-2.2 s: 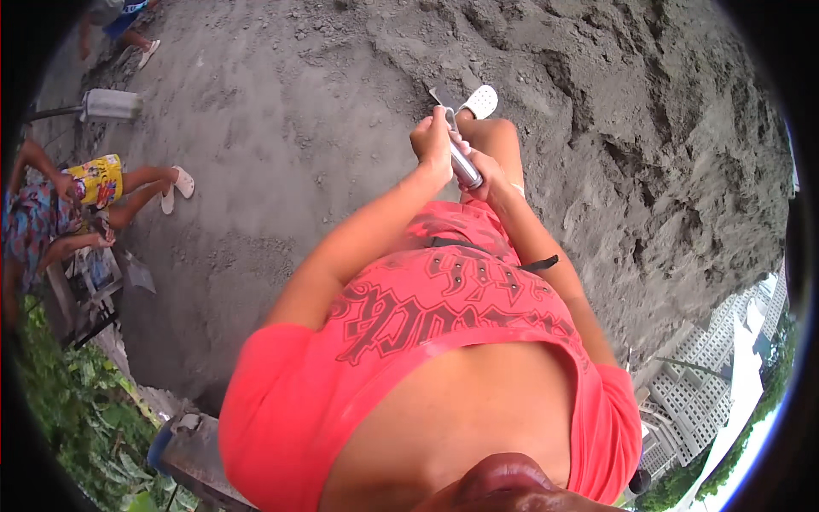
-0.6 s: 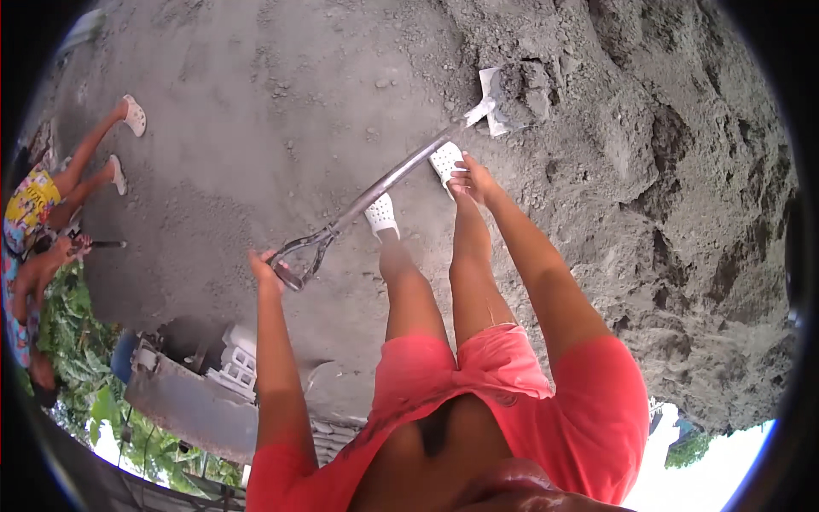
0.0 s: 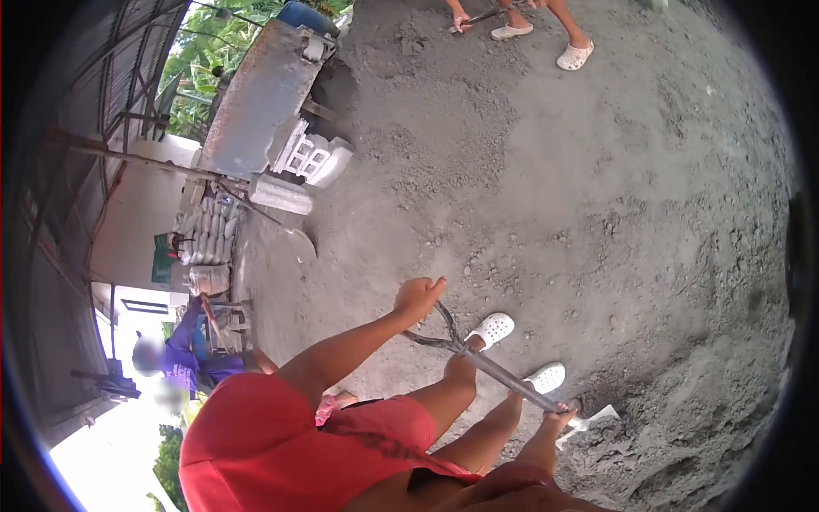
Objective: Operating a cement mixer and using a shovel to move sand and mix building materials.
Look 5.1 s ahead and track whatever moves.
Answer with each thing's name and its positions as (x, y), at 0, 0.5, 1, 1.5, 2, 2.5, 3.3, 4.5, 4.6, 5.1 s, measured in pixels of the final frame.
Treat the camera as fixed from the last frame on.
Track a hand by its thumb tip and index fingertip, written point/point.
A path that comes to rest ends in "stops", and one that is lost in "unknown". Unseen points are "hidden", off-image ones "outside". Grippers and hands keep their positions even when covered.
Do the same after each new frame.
metal D-handle shovel with square blade: (507, 379) (430, 386) (305, 338) (292, 274) (248, 217) (211, 149) (224, 168) (248, 212) (247, 211) (237, 202)
left hand: (436, 281)/(423, 299) (320, 299)/(321, 312) (225, 294)/(234, 306) (223, 259)/(228, 270) (209, 253)/(212, 260) (223, 228)/(224, 228) (210, 181)/(214, 185) (217, 177)/(220, 188) (217, 176)/(220, 187) (218, 164)/(222, 171)
right hand: (573, 405)/(562, 407) (550, 414)/(549, 412) (411, 330)/(412, 331) (381, 252)/(399, 246) (299, 168)/(299, 177) (205, 119)/(208, 117) (251, 134)/(250, 138) (293, 261)/(307, 260) (291, 259)/(304, 258) (265, 217)/(274, 219)

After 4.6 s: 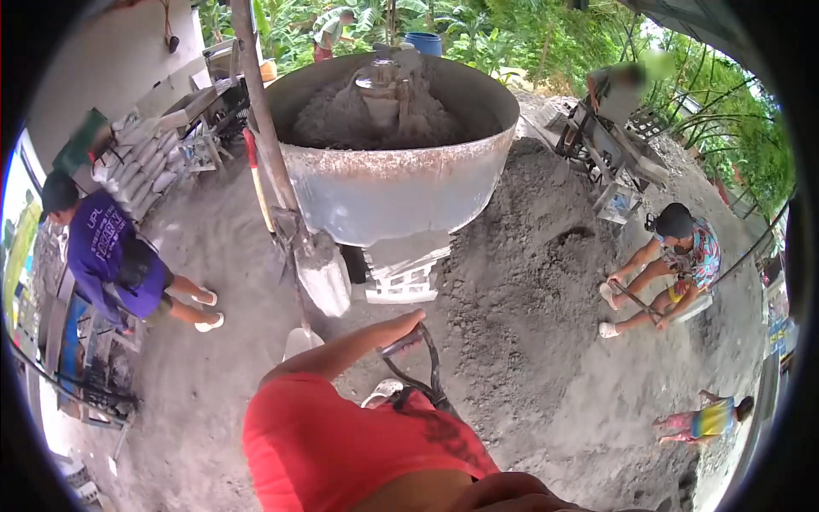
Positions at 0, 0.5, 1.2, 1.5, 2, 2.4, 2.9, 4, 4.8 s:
metal D-handle shovel with square blade: (449, 408) (425, 376) (413, 381) (420, 393) (445, 458) outside outside outside outside
left hand: (423, 311)/(419, 338) (391, 253)/(391, 275) (393, 264)/(391, 282) (388, 259)/(387, 280) (408, 318)/(408, 338) (463, 390)/(451, 414) (550, 402)/(534, 417) (588, 481)/(577, 500) outside
right hand: (518, 492)/(523, 489) (510, 448)/(511, 450) (497, 445)/(492, 448) (488, 459)/(481, 462) outside outside outside outside outside

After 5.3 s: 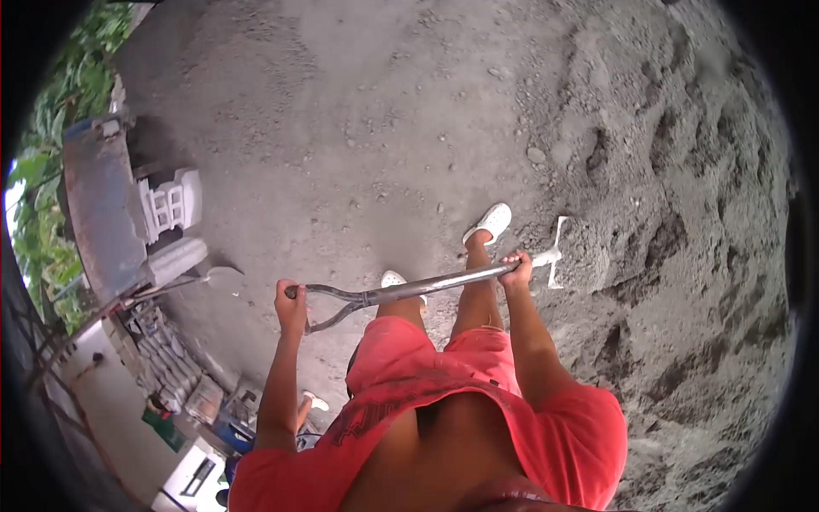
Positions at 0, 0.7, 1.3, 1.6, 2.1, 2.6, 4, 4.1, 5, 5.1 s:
metal D-handle shovel with square blade: (448, 280) (319, 294) (212, 253) (187, 258) (126, 255) (102, 260) (203, 358) (208, 359) (384, 272) (360, 223)
left hand: (301, 287)/(296, 287) (184, 312)/(191, 309) (147, 266)/(155, 266) (140, 285)/(146, 287) (144, 317)/(150, 316) (163, 319)/(162, 308) (133, 239)/(141, 255) (134, 232)/(142, 249) (186, 164)/(191, 192) (159, 189)/(169, 212)
right hand: (518, 251)/(518, 257) (446, 236)/(446, 243) (273, 199)/(276, 200) (234, 189)/(240, 188) (120, 189)/(122, 191) (84, 248)/(84, 245) (269, 405)/(266, 405) (279, 407)/(274, 407) (467, 283)/(460, 289) (432, 219)/(429, 225)

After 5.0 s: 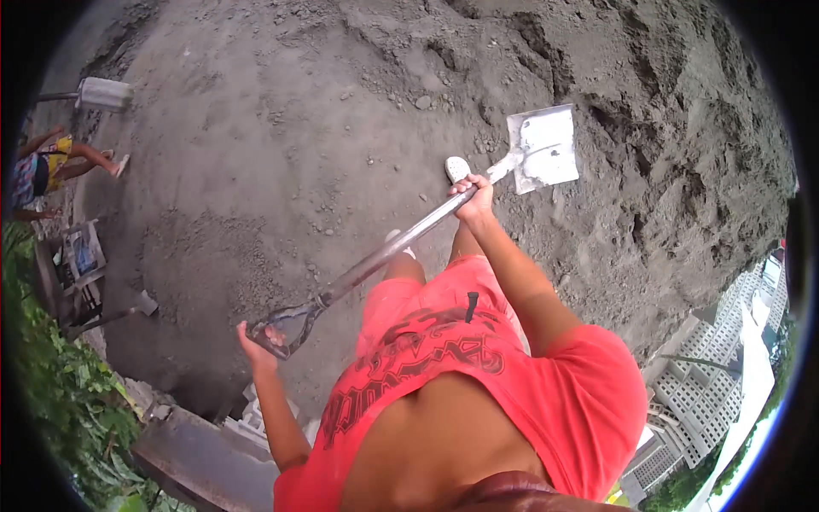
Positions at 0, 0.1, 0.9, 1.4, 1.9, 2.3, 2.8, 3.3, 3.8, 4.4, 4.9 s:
metal D-handle shovel with square blade: (424, 225) (382, 232) (447, 117) (445, 164) (440, 256) (360, 344) (299, 385) (245, 451) (241, 499) (238, 462) (274, 462)
left hand: (241, 326)/(262, 340) (238, 368)/(261, 374) (330, 152)/(356, 164) (368, 224)/(367, 232) (348, 348)/(355, 355) (303, 456)/(314, 454) (289, 466)/(299, 463) (316, 498)/(321, 491) (335, 496)/(327, 489) (291, 503)/(291, 494) (219, 478)/(226, 472)
right hand: (469, 178)/(472, 186) (412, 184)/(415, 189) (464, 101)/(466, 106) (473, 123)/(478, 128) (475, 164)/(480, 169) (383, 215)/(390, 215) (290, 267)/(295, 269) (195, 404)/(196, 405) (220, 508)/(218, 504) (207, 436)/(210, 438) (303, 423)/(307, 429)

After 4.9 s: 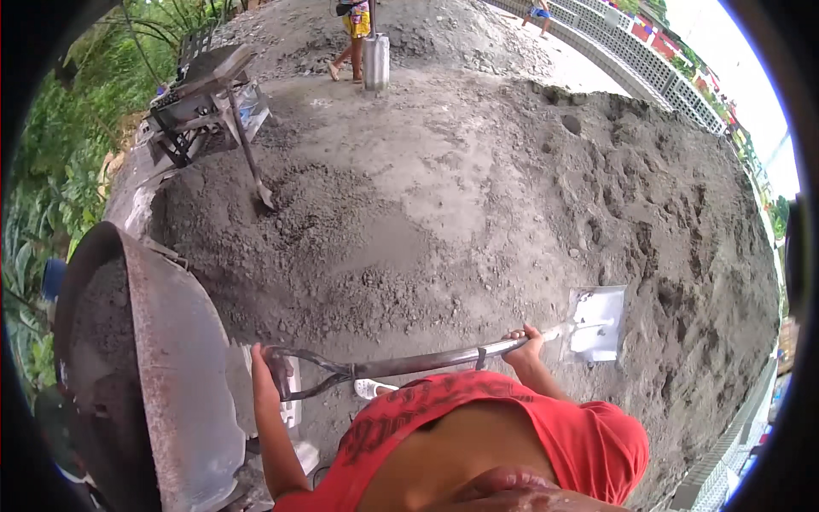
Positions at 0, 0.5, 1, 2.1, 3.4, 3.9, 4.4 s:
metal D-handle shovel with square blade: (454, 357) (574, 337) (601, 288) (645, 252) (619, 219) (681, 239) (667, 259)
left hand: (253, 346)/(275, 352) (430, 274)/(440, 284) (497, 191)/(501, 203) (573, 165)/(570, 173) (563, 144)/(570, 162) (647, 181)/(653, 198) (636, 225)/(633, 230)
right hand: (526, 327)/(527, 334) (626, 338)/(624, 342) (649, 324)/(646, 324) (671, 282)/(669, 282) (630, 221)/(630, 223) (685, 253)/(686, 255) (675, 267)/(675, 268)

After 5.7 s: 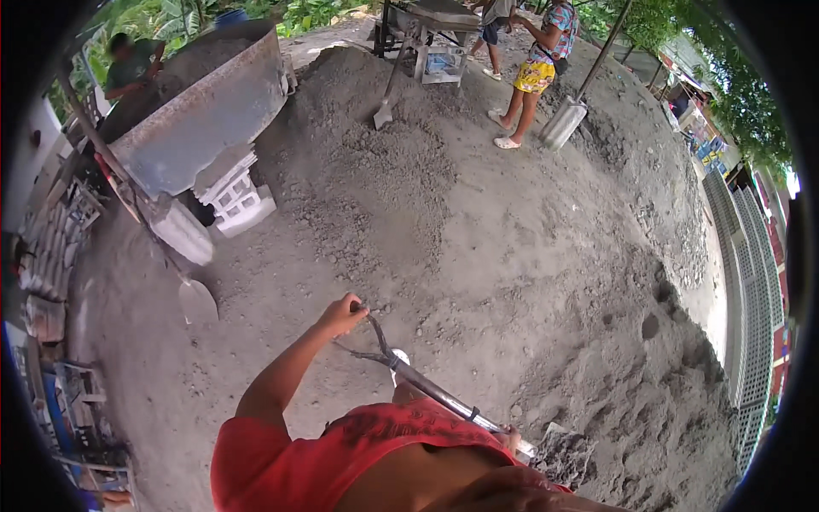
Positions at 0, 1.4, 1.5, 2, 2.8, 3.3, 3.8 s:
metal D-handle shovel with square blade: (445, 398) (267, 226) (266, 215) (210, 134) (220, 166) (235, 229) (310, 353)
left hand: (365, 313)/(359, 307) (164, 239)/(167, 245) (161, 239)/(165, 246) (178, 248)/(194, 253) (149, 195)/(152, 200) (213, 128)/(210, 142) (296, 156)/(279, 176)
right hand: (511, 429)/(510, 433) (327, 214)/(328, 216) (314, 200)/(321, 200) (204, 93)/(207, 93) (267, 145)/(264, 147) (279, 275)/(272, 276) (351, 404)/(343, 404)

